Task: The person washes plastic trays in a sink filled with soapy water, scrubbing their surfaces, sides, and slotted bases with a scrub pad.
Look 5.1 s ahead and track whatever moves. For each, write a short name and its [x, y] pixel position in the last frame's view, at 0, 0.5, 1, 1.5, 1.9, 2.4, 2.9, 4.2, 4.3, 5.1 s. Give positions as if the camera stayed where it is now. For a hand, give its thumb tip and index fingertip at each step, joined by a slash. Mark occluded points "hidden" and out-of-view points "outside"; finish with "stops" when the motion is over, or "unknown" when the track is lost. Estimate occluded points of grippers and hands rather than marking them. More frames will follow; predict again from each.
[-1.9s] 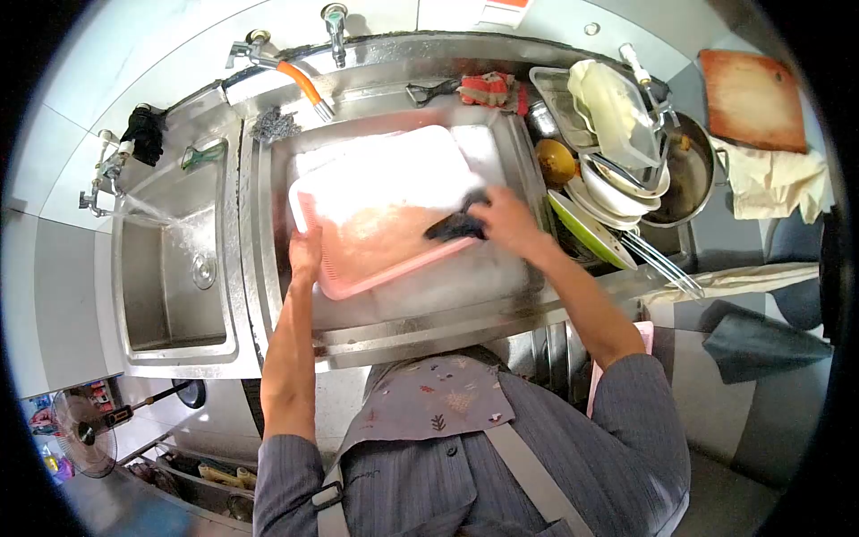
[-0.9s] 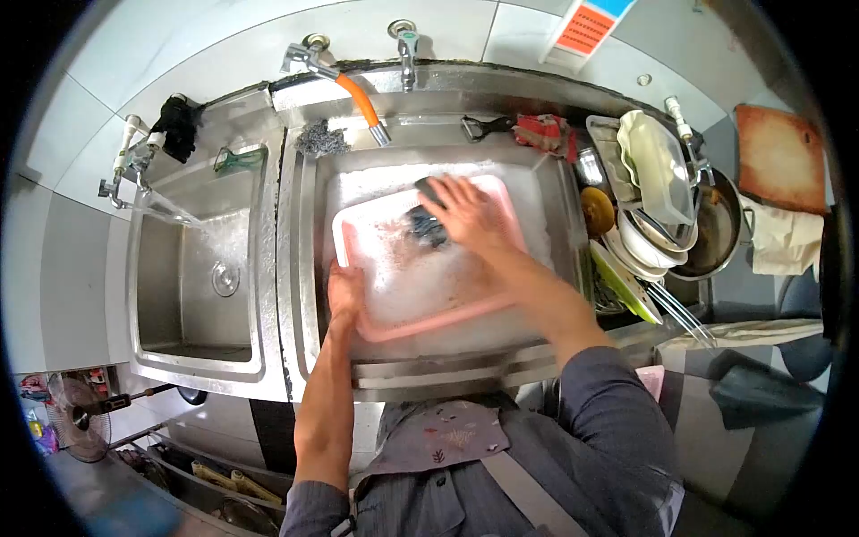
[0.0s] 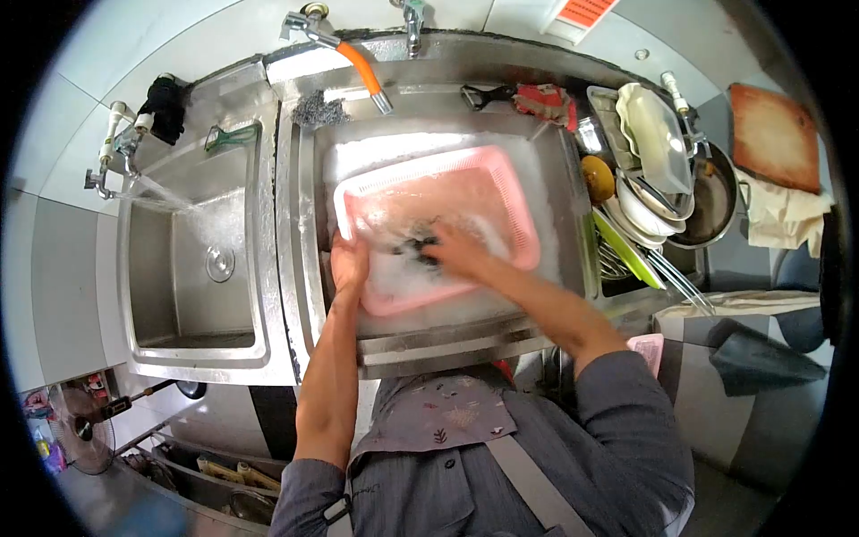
pink slotted plastic tray: [436, 228] [438, 223] [439, 224] [437, 226] [439, 221] [451, 224] [458, 225] [453, 218] stops
dark scrubbing cloth: [423, 246] [432, 193] [427, 263] [495, 238] [477, 188] [484, 189] [469, 213] [468, 225] [445, 238] [446, 230]
left hand: [359, 239]/[349, 233] [364, 233]/[351, 233] [360, 223]/[347, 229] [362, 232]/[345, 230] [365, 230]/[343, 223] [375, 227]/[357, 219] [377, 218]/[358, 207] [372, 212]/[353, 213] [374, 212]/[355, 213] [367, 213]/[351, 215]
right hand: [442, 261]/[428, 250] [423, 215]/[424, 194] [439, 273]/[430, 262] [503, 231]/[505, 226] [495, 206]/[497, 201] [503, 188]/[504, 181] [437, 235]/[440, 209] [402, 251]/[401, 242] [429, 263]/[427, 256] [401, 260]/[396, 247]

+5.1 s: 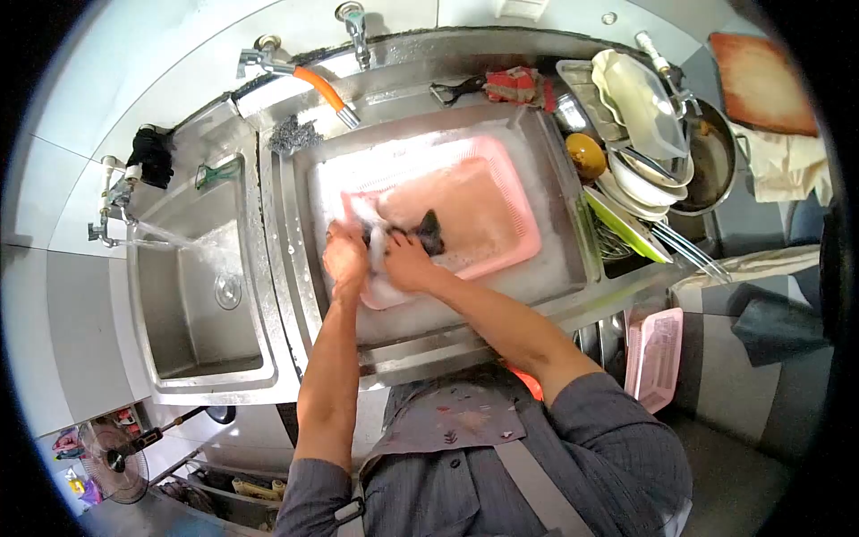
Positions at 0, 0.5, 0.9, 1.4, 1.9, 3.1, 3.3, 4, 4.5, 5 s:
pink slotted plastic tray: [436, 220] [437, 221] [438, 223] [437, 200] [420, 184] [337, 206] [339, 242] [408, 227] [401, 231] [390, 238]
dark scrubbing cloth: [413, 236] [462, 279] [462, 279] [462, 279] [462, 279] [400, 281] [427, 275] [444, 242] [442, 210] [464, 192]
left hand: [354, 227]/[341, 231] [352, 221]/[334, 230] [344, 240]/[323, 249] [326, 235]/[313, 247] [282, 250]/[300, 246] [251, 291]/[254, 265] [255, 311]/[257, 289] [325, 273]/[332, 263] [327, 273]/[335, 268] [318, 274]/[329, 273]
right hand: [395, 268]/[389, 256] [521, 213]/[529, 205] [527, 201]/[535, 196] [545, 173]/[558, 162] [540, 158]/[540, 147] [400, 262]/[390, 228] [427, 241]/[421, 219] [411, 287]/[400, 265] [431, 216]/[431, 190] [456, 192]/[460, 169]

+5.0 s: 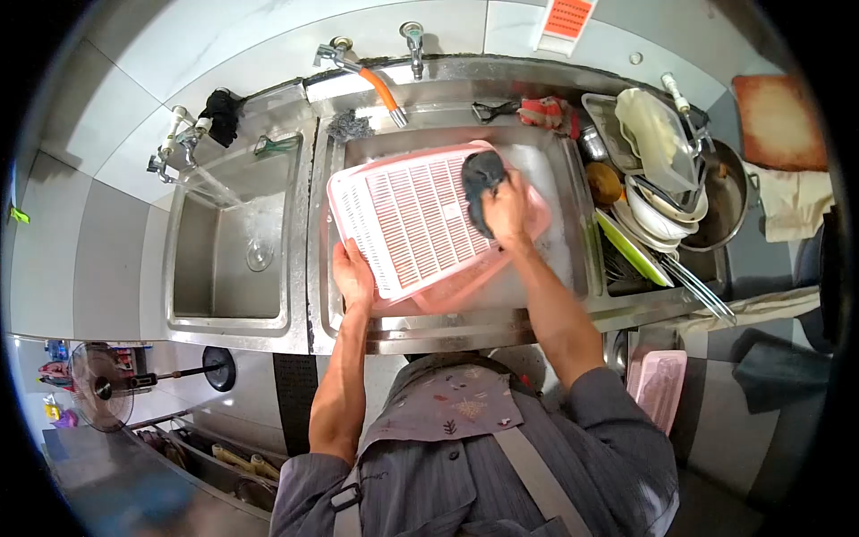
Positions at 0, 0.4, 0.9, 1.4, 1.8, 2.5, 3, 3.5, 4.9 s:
pink slotted plastic tray: [416, 222] [424, 214] [421, 214] [381, 212] [387, 208] [404, 218] [393, 209] [434, 204] [387, 234]
dark scrubbing cloth: [482, 185] [426, 216] [444, 207] [506, 216] [497, 210] [473, 185] [492, 223] [452, 168] [508, 216]
left hand: [349, 239]/[358, 242] [348, 230]/[356, 234] [347, 223]/[355, 226] [300, 226]/[309, 231] [309, 222]/[318, 226] [321, 212]/[334, 229] [311, 220]/[323, 231] [363, 191]/[379, 192] [295, 231]/[315, 233]
right hand: [479, 192]/[485, 173] [431, 240]/[422, 222] [419, 231]/[415, 207] [474, 248]/[471, 218] [493, 184]/[495, 179] [453, 151]/[455, 142] [500, 184]/[498, 187] [381, 161]/[388, 153] [475, 199]/[469, 203]

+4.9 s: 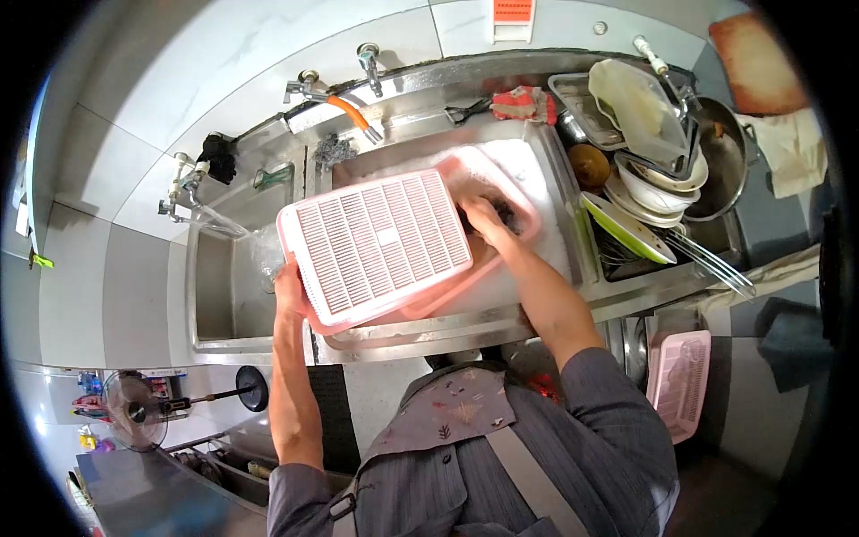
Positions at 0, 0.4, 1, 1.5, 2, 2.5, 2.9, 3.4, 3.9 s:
pink slotted plastic tray: [376, 247] [365, 226] [357, 224] [347, 259] [368, 253] [352, 221] [371, 225] [338, 251] [353, 245]
dark scrubbing cloth: [494, 213] [482, 214] [463, 214] [447, 215] [455, 188] [465, 237] [468, 253] stops
left hand: [290, 253]/[310, 253] [282, 260]/[298, 254] [271, 264]/[286, 256] [279, 278]/[283, 278] [289, 249]/[306, 254] [272, 218]/[292, 229] [269, 216]/[289, 229] [264, 284]/[272, 285] [286, 291]/[285, 293]
right hand: [457, 201]/[454, 206] [444, 172]/[442, 158] [445, 174]/[442, 175] [448, 197]/[449, 189] [453, 208]/[447, 199] [480, 271]/[469, 268] [467, 183]/[464, 181] [387, 211]/[390, 202] [392, 207]/[395, 209]

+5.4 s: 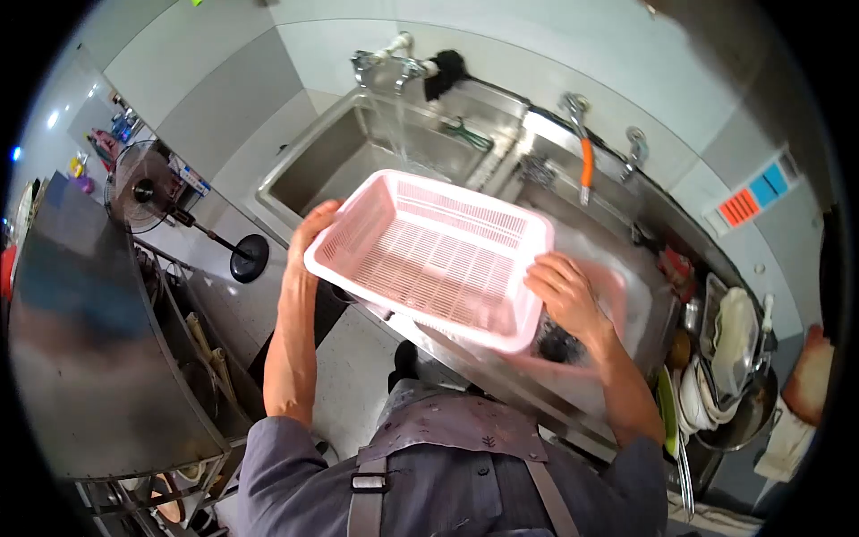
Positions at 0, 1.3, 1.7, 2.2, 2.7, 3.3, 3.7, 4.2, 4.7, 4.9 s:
pink slotted plastic tray: [432, 260] [382, 186] stops
pink slotted plastic tray: [566, 315] [566, 315] [551, 314] [548, 315] [547, 316] [547, 323] [543, 330] [544, 324] [549, 322] [552, 323]
dark scrubbing cloth: [560, 342] [560, 342] [556, 332] [565, 331] [530, 317] [558, 267] [555, 267] [610, 328] [569, 345] [576, 323]
left hand: [329, 216]/[336, 204] [379, 213]/[381, 202] [505, 263]/[503, 251] [500, 294]/[488, 275] [499, 295]/[488, 275] [502, 294]/[491, 278] [498, 287]/[487, 271] [506, 280]/[494, 272] [507, 283]/[497, 271] [515, 276]/[503, 275]
right hand: [539, 285]/[532, 278] [463, 225]/[462, 210] [544, 328]/[567, 308] [550, 328]/[561, 316] [540, 304]/[536, 297] [524, 257]/[524, 239] [560, 257]/[567, 250] [622, 330]/[633, 340] [578, 331]/[585, 335] [564, 317]/[590, 305]

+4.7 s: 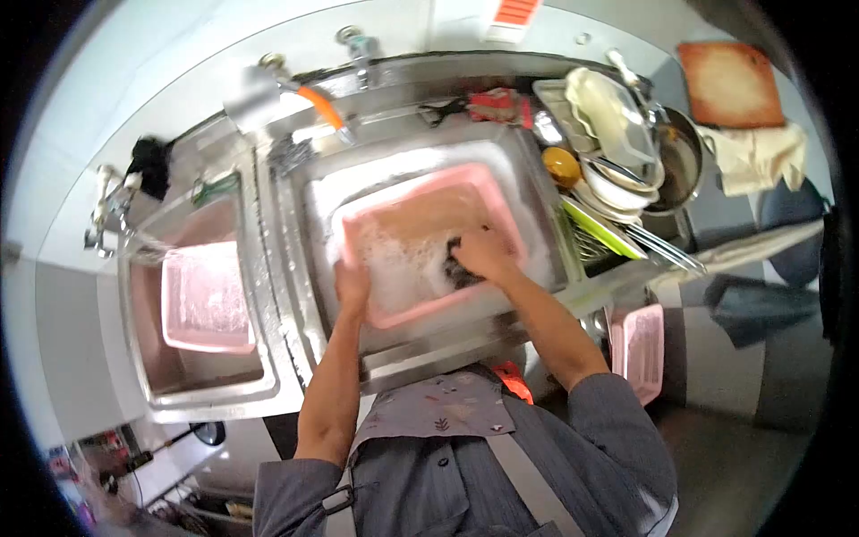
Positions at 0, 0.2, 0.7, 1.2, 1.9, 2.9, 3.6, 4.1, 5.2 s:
dark scrubbing cloth: [459, 263] [446, 238] [332, 210] [380, 302] [455, 220] [447, 216] [436, 254] [378, 237] [418, 262]
left hand: [360, 265]/[344, 264] [360, 254]/[353, 259] [323, 260]/[362, 257] [330, 237]/[355, 235] [368, 244]/[355, 238] [350, 256]/[340, 254] [343, 250]/[334, 253] [345, 251]/[335, 250] [337, 241]/[332, 253]
right hand: [456, 245]/[465, 239] [433, 242]/[445, 209] [350, 217]/[334, 202] [408, 321]/[388, 319] [430, 217]/[439, 199] [451, 207]/[445, 191] [447, 245]/[429, 232] [377, 252]/[380, 223] [399, 283]/[400, 275]

